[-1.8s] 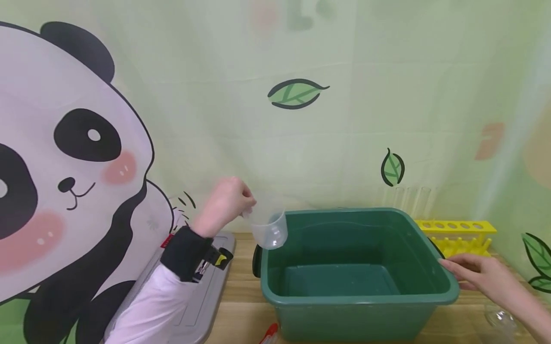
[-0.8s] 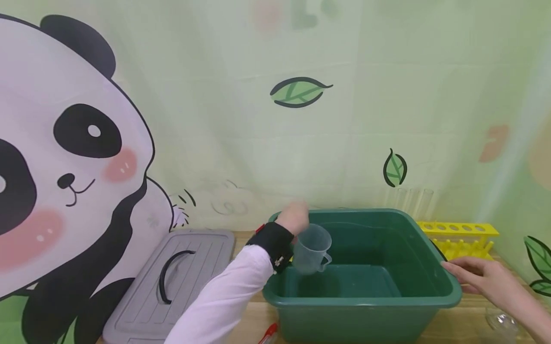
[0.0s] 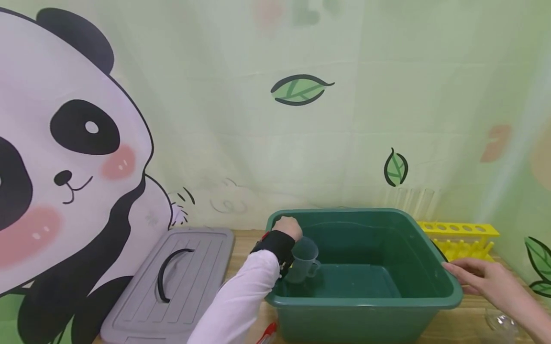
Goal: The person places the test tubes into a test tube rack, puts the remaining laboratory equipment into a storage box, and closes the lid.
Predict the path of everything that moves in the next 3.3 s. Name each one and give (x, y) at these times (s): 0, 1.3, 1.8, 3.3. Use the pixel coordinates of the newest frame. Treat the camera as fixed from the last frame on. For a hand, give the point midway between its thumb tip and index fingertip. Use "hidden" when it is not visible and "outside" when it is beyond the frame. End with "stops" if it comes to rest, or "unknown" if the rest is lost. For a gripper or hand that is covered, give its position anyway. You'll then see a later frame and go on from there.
clear plastic measuring cup: (302, 260) (297, 268) (299, 271) (296, 263)
left hand: (292, 227) (298, 226) (300, 250) (275, 220)

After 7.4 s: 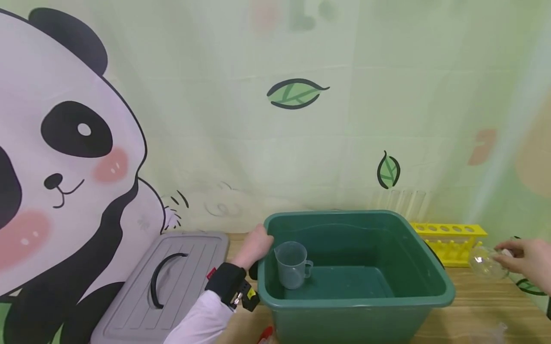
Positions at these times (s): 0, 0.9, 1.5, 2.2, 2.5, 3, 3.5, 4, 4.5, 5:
glass alcohol lamp: (487, 262) (394, 222) (346, 234) (328, 256) (327, 263) (325, 268) (319, 270) stops
right hand: (468, 244) (384, 211) (335, 221) (319, 241) (318, 246) (316, 249) (311, 250) (311, 252) (311, 253) (312, 236)

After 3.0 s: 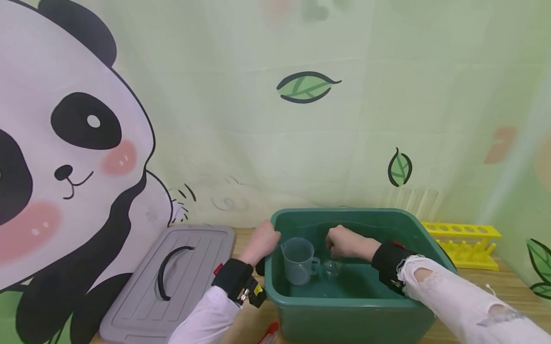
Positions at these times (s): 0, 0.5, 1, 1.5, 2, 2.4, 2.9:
right hand: (323, 247) (318, 247) (318, 249) (318, 250) (319, 233) (336, 213) (371, 206)

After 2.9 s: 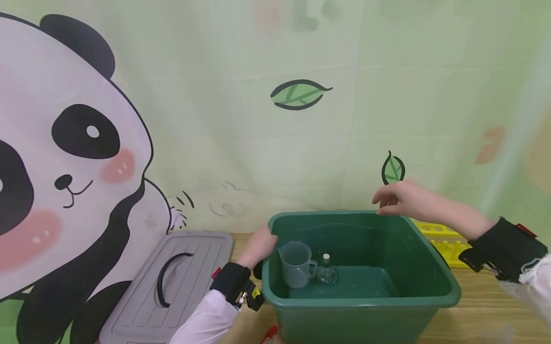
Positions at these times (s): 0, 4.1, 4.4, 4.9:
clear plastic funnel: (498, 337) hidden (418, 226) (366, 222)

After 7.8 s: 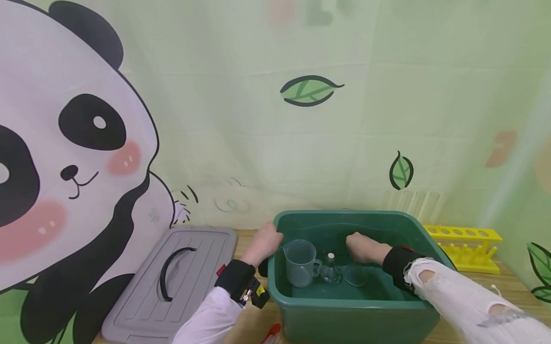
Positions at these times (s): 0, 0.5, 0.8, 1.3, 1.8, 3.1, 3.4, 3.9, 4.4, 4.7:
left hand: (275, 229) (276, 229) (276, 230) (277, 230) (277, 231) (278, 231) (278, 231) (278, 231) (271, 224) (257, 258)
right hand: (345, 245) (345, 248) (346, 252) (341, 250) (338, 238) (407, 223) (408, 229) (405, 237) stops

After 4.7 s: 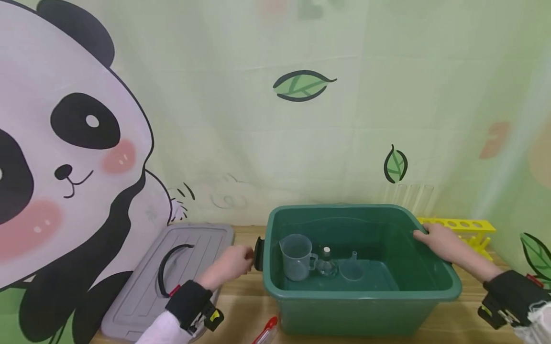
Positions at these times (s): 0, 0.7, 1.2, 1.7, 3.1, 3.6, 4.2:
clear plastic pipette: (264, 338) (264, 338) (264, 338) (268, 335) hidden (262, 314) (289, 247)
left hand: (253, 254) (258, 328) (259, 333) (260, 333) (259, 336) (270, 301) (291, 232)

